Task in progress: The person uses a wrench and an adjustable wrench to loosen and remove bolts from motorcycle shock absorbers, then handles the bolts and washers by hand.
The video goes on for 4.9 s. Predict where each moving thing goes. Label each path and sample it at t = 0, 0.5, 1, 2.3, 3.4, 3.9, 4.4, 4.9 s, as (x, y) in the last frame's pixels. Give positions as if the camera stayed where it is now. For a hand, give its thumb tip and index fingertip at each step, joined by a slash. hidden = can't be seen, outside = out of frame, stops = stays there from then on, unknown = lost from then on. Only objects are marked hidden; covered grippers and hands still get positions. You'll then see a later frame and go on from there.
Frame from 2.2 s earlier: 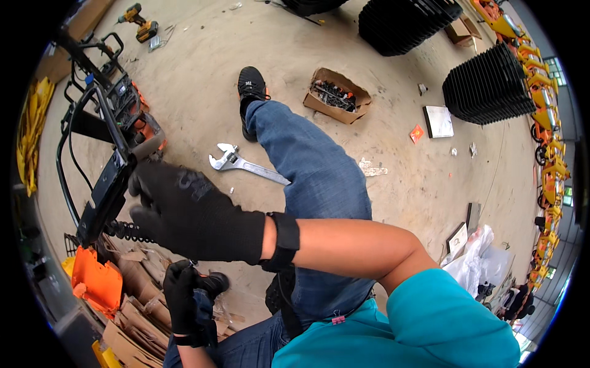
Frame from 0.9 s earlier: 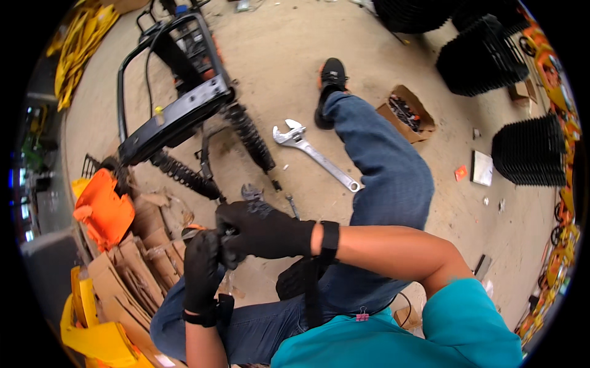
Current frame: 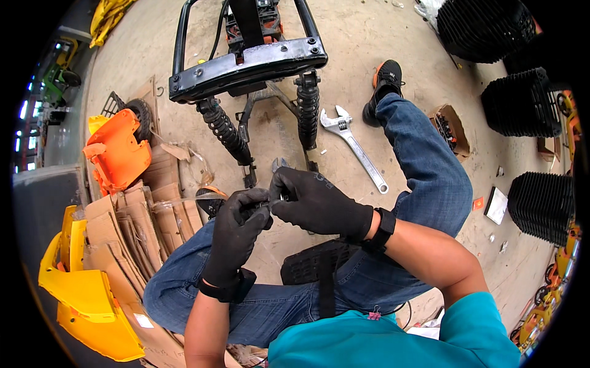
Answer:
dark bolt with washers and nut: (269, 203) (276, 203) (284, 185) (289, 153) hidden hidden hidden hidden
dark metal socket bit: hidden hidden hidden (407, 71) (324, 79) stops
left hand: (264, 205)/(266, 195) (263, 202)/(266, 201) (280, 192)/(282, 190) (284, 118)/(287, 137) (303, 85)/(299, 85) (305, 84)/(300, 89) (301, 88)/(295, 81) (302, 137)/(304, 131)
right hand: (276, 205)/(280, 199) (399, 100)/(382, 84) (438, 122)/(438, 124) (405, 80)/(392, 73) (338, 76)/(330, 76) (338, 73)/(326, 82) (332, 78)/(320, 81) (331, 81)/(322, 77)

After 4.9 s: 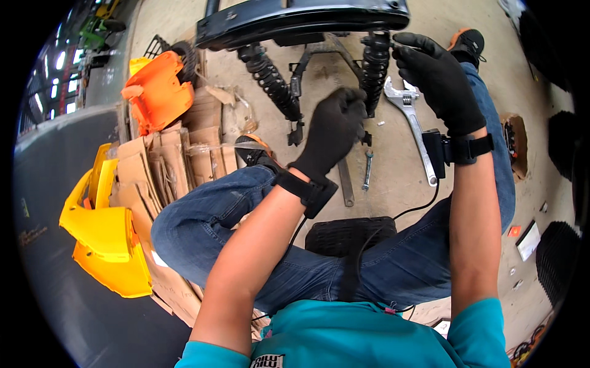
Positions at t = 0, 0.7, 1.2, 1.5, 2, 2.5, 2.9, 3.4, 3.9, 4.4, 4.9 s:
dark metal socket bit: (398, 46) (401, 43) (408, 42) (405, 42) (394, 42) (392, 47) (411, 62) (405, 75) (400, 73) (396, 77) (400, 69)
left hand: (361, 106)/(365, 99) (349, 181)/(346, 175) (369, 189)/(364, 189) (370, 187)/(366, 192) (364, 187)/(365, 187) (360, 185)/(358, 188) (362, 178)/(362, 181) (363, 178)/(368, 174) (364, 177)/(367, 174) (363, 173)/(365, 176) (362, 172)/(363, 172)
right hand: (406, 50)/(396, 42) (406, 47)/(399, 42) (410, 46)/(404, 39) (408, 45)/(403, 38) (396, 56)/(395, 46) (397, 53)/(392, 52) (417, 64)/(410, 57) (420, 81)/(411, 72) (421, 79)/(402, 73) (412, 80)/(404, 80) (418, 77)/(409, 71)

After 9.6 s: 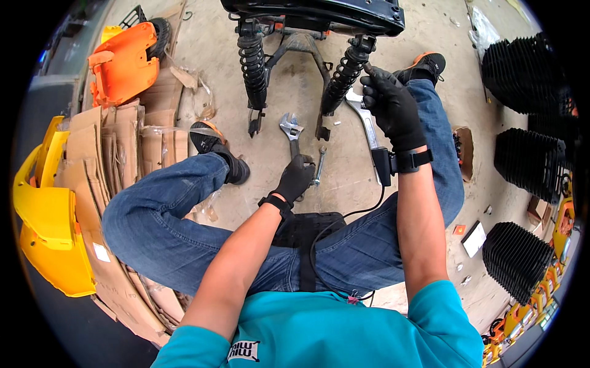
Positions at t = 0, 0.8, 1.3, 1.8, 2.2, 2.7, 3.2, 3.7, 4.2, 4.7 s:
dark bolt with washers and nut: hidden hidden (321, 139) (323, 141) (326, 138) (328, 132) (330, 134) (329, 125) (321, 119) (319, 109)
dark metal socket bit: (370, 69) (369, 68) (367, 69) (368, 70) (368, 72) (368, 71) (368, 72) (354, 77) (331, 98) hidden
left hand: (311, 166)/(312, 165) (309, 149)/(313, 148) (310, 142)/(322, 133) (313, 143)/(320, 137) (314, 139)/(327, 133) (317, 132)/(323, 130) (318, 132)/(326, 128) (312, 126)/(322, 122) (305, 118)/(313, 113) (305, 112)/(305, 101)
right hand: (377, 75)/(369, 70) (379, 74)/(369, 69) (378, 74)/(368, 70) (378, 74)/(368, 70) (377, 74)/(366, 69) (377, 74)/(367, 70) (377, 74)/(366, 71) (365, 77)/(355, 74) (342, 109)/(331, 101) (334, 114)/(329, 104)

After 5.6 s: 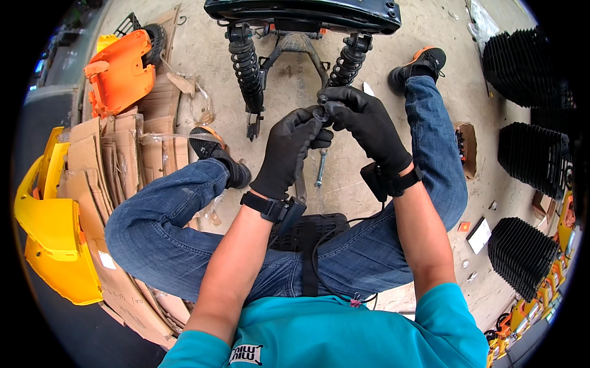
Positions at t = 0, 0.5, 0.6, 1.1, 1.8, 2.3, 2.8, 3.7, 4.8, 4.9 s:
dark bolt with washers and nut: (321, 107) (316, 104) (312, 104) (306, 115) (310, 132) (317, 134) (326, 126) (334, 131) (329, 134) (329, 134)
dark metal socket bit: hidden (331, 111) (332, 115) (348, 147) (359, 149) hidden hidden hidden hidden hidden
left hand: (316, 118)/(322, 115) (308, 116)/(320, 115) (305, 116)/(319, 114) (299, 124)/(306, 119) (309, 139)/(315, 135) (319, 143)/(324, 138) (322, 134)/(328, 129) (328, 134)/(329, 128) (325, 133)/(328, 129) (323, 132)/(327, 129)
right hand: (332, 108)/(323, 97) (341, 103)/(330, 103) (339, 114)/(334, 118) (348, 143)/(350, 146) (365, 132)/(364, 134) (323, 146)/(323, 148) (332, 133)/(327, 134) (348, 117)/(329, 124) (336, 127)/(332, 138) (335, 127)/(331, 137)

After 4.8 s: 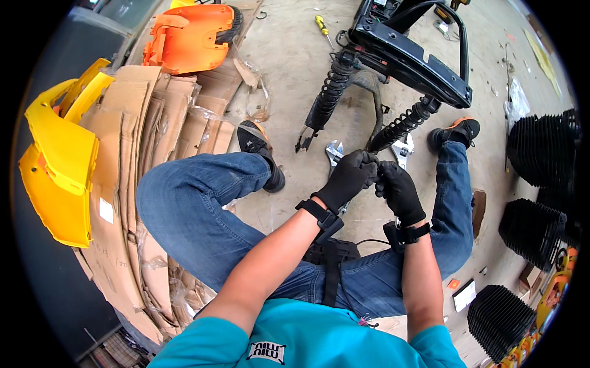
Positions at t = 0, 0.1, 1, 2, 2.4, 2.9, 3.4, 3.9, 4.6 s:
dark bolt with washers and nut: (378, 168) (378, 168) (376, 166) (378, 162) (378, 161) (378, 161) (387, 160) stops
left hand: (376, 166)/(378, 164) (374, 166)/(377, 164) (370, 158)/(373, 159) (370, 154)/(375, 156) (367, 154)/(374, 154) (367, 155)/(374, 154) (385, 167)/(391, 151) (391, 171)/(392, 154) (385, 155)/(385, 150)
right hand: (386, 164)/(379, 173) (386, 164)/(378, 172) (389, 165)/(374, 167) (396, 165)/(381, 158) (397, 164)/(383, 157) (398, 163)/(384, 158) (403, 164)/(387, 156) stops

